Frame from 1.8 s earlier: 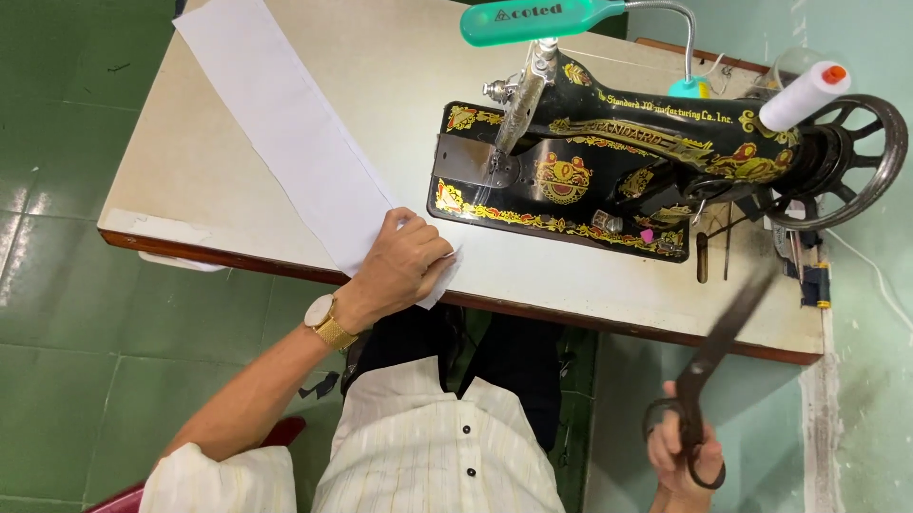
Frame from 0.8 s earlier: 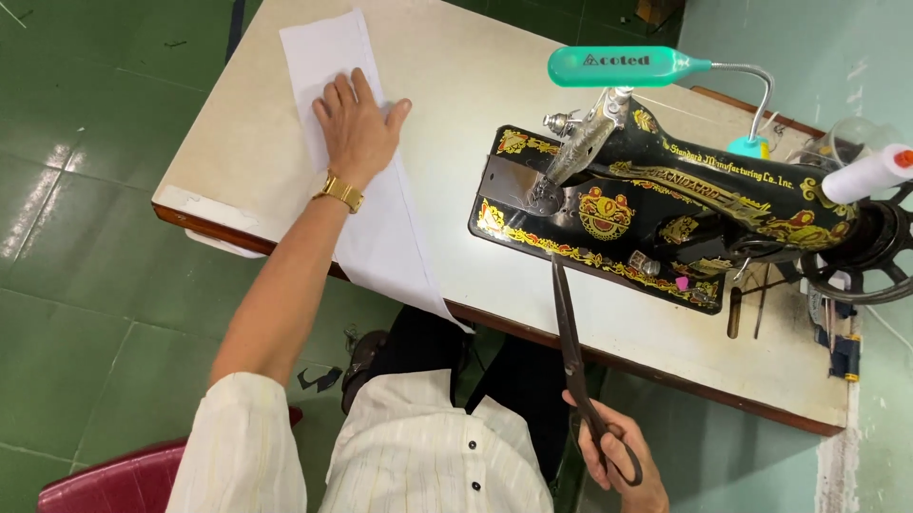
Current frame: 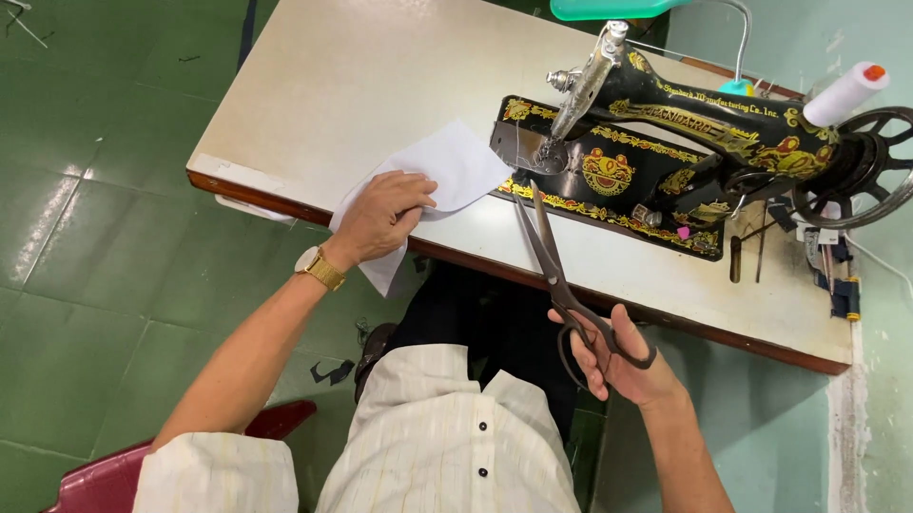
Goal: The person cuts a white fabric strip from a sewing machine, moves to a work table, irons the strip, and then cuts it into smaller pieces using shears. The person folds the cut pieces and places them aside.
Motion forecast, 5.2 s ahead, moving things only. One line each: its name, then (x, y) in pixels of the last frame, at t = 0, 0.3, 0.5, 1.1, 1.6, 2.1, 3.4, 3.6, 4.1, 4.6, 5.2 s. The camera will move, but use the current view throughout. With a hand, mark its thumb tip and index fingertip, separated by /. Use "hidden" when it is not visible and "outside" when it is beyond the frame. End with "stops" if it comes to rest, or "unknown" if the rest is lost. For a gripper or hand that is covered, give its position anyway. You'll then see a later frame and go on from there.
white fabric strip: (407, 192) (409, 195) (415, 194) (414, 197) (412, 196) (397, 184) hidden hidden outside outside outside
large dark tailor's shears: (558, 285) (547, 284) (547, 286) (540, 257) (515, 235) (440, 160) hidden hidden outside outside outside
left hand: (422, 208)/(435, 207) (406, 199)/(421, 201) (408, 199)/(420, 202) (408, 201)/(419, 200) (409, 200)/(418, 201) (401, 185)/(407, 178) unknown
right hand: (623, 301)/(552, 315) (611, 292)/(548, 311) (606, 298)/(555, 312) (574, 285)/(554, 277) (556, 272)/(535, 262) (480, 211)/(464, 196) unknown

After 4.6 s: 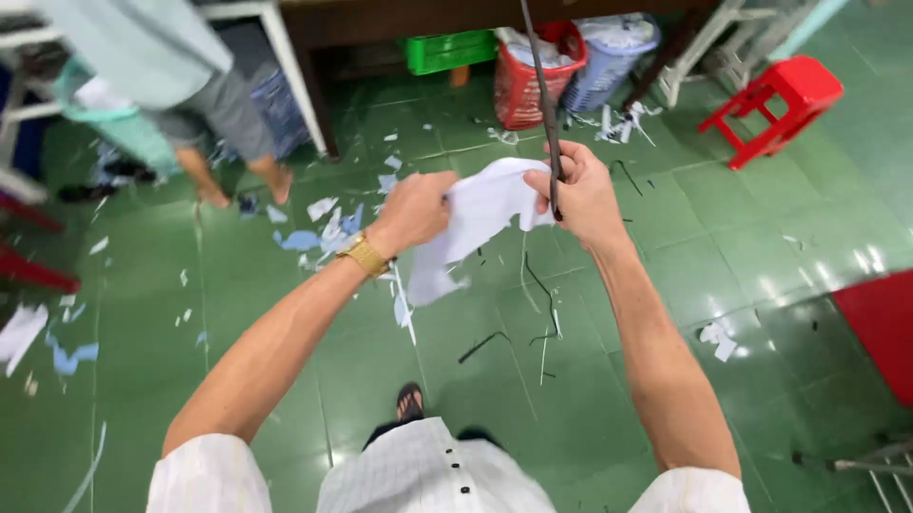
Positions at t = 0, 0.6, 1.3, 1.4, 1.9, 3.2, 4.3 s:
white fabric strip: (471, 214) (512, 9) outside outside outside outside outside
large dark tailor's shears: (548, 107) outside outside outside outside stops
left hand: (443, 203)/(448, 202) outside outside outside outside outside outside
right hand: (529, 177)/(548, 154) outside outside outside outside outside outside

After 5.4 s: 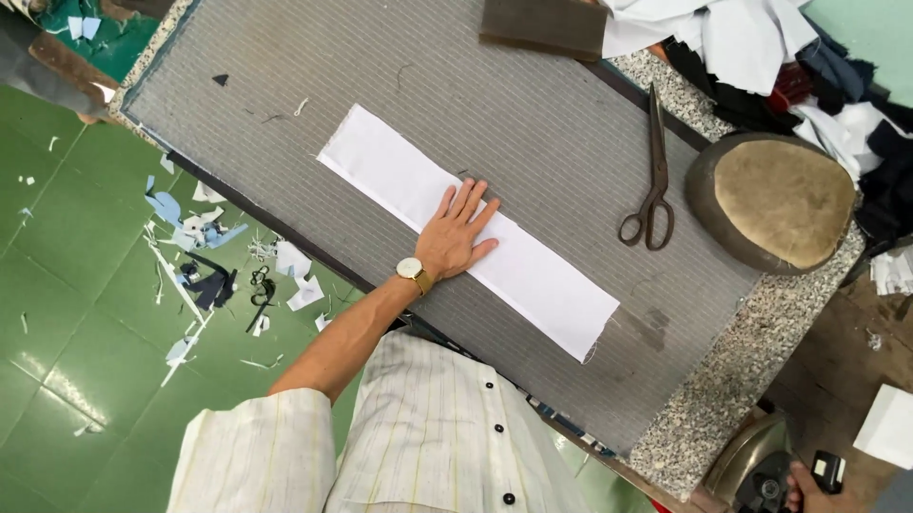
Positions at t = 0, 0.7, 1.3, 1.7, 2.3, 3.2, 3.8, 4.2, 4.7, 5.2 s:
steam iron with black handle: (767, 470) (611, 402) (441, 208) (443, 213) (537, 297) (445, 226) (323, 109) (446, 226) (593, 348) (435, 242)
left hand: (497, 242)/(499, 199) (431, 198)/(435, 159) (376, 140)/(375, 112) (475, 284)/(445, 284) (414, 214)/(410, 177) (325, 123)/(328, 89) (250, 95)/(233, 65) (384, 164)/(388, 121) (382, 164)/(391, 128) (345, 153)/(352, 125)
right hand: (792, 452)/(794, 470) (597, 369)/(639, 369) (393, 185)/(417, 180) (392, 190)/(420, 185) (498, 269)/(521, 272) (392, 214)/(420, 215) (279, 73)/(321, 95) (410, 190)/(436, 210) (564, 328)/(585, 331) (376, 234)/(407, 224)

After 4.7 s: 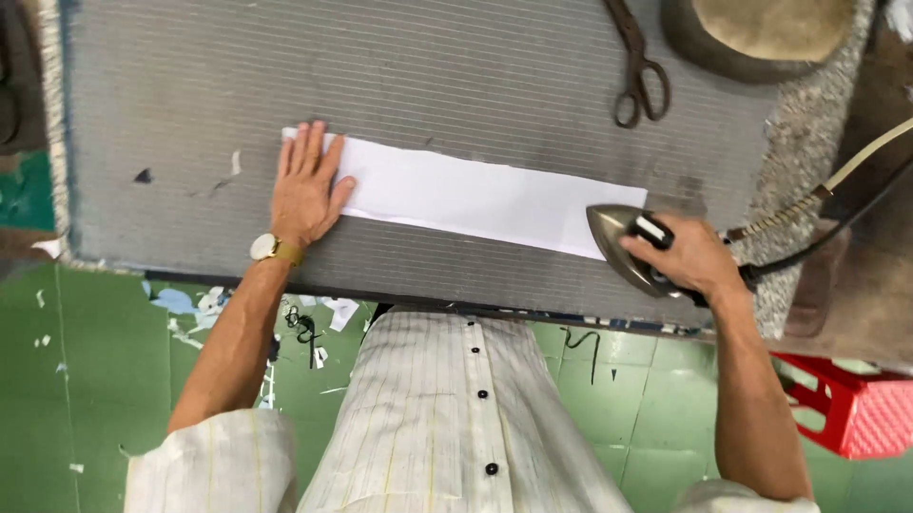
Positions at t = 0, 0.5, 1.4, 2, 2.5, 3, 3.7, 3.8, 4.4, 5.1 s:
white fabric strip: (464, 195) (464, 195) (464, 195) (464, 195) (464, 195) (464, 195) (473, 198) (472, 197) (269, 118) (348, 114)
steam iron with black handle: (653, 252) (452, 237) (451, 221) (692, 230) (727, 220) (727, 220) (705, 217) stops
left hand: (354, 179)/(342, 137) (314, 188)/(303, 156) (353, 180)/(339, 142) (360, 183)/(343, 143) (517, 208)/(523, 162) (381, 186)/(351, 161) (319, 186)/(315, 189) (317, 185)/(311, 187) (42, 52)/(81, 67) (469, 162)/(475, 148)
right hand: (617, 249)/(637, 238) (394, 261)/(416, 231) (388, 220)/(416, 217) (695, 173)/(714, 203) (576, 200)/(588, 183) (621, 212)/(630, 203) (704, 175)/(737, 145) (705, 176)/(737, 145) (703, 182)/(726, 174) (700, 181)/(725, 176)

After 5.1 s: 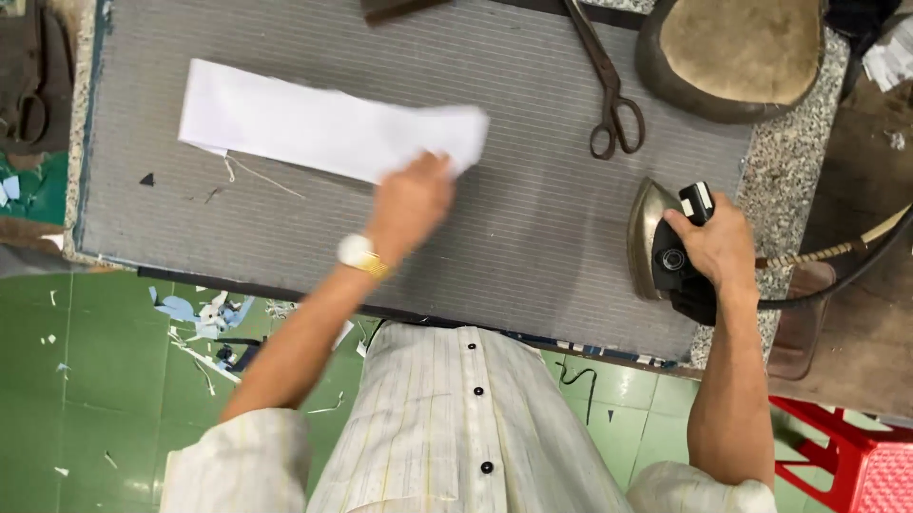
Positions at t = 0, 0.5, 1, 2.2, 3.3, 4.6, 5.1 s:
white fabric strip: (335, 131) (427, 206) (418, 200) stops
steam iron with black handle: (675, 252) (670, 256) (668, 258) (302, 157) (590, 291) (270, 127) (416, 206)
left hand: (440, 180)/(446, 167) (461, 247)/(464, 229) (326, 187)/(297, 151) (197, 181)/(180, 165) (336, 163)/(321, 119) (196, 166)/(187, 153) (281, 183)/(272, 171)
right hand: (669, 212)/(695, 209) (669, 209)/(689, 212) (662, 212)/(675, 223) (240, 167)/(262, 147) (571, 262)/(600, 264) (197, 95)/(247, 104) (369, 171)/(412, 184)

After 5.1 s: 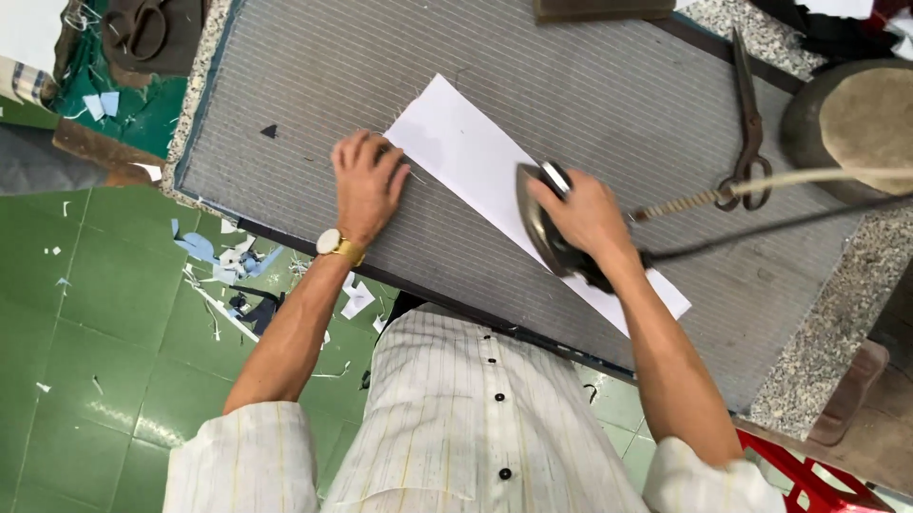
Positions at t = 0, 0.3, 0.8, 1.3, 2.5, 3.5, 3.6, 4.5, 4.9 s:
steam iron with black handle: (564, 225) (645, 309) (657, 340) (496, 204) (703, 332) (449, 114) (453, 107) (737, 380) (882, 464)
left hand: (409, 165)/(402, 152) (428, 167)/(422, 166) (345, 148)/(338, 154) (337, 156)/(324, 164) (344, 161)/(336, 163) (334, 160)/(323, 166) (335, 158)/(323, 164) (568, 217)/(566, 197) (562, 250)/(554, 233)
right hand: (527, 181)/(556, 200) (624, 277)/(643, 282) (631, 335)/(644, 322) (429, 206)/(454, 196) (698, 297)/(696, 311) (389, 72)/(428, 88) (393, 59)/(434, 75) (739, 333)/(732, 357) (896, 414)/(882, 439)

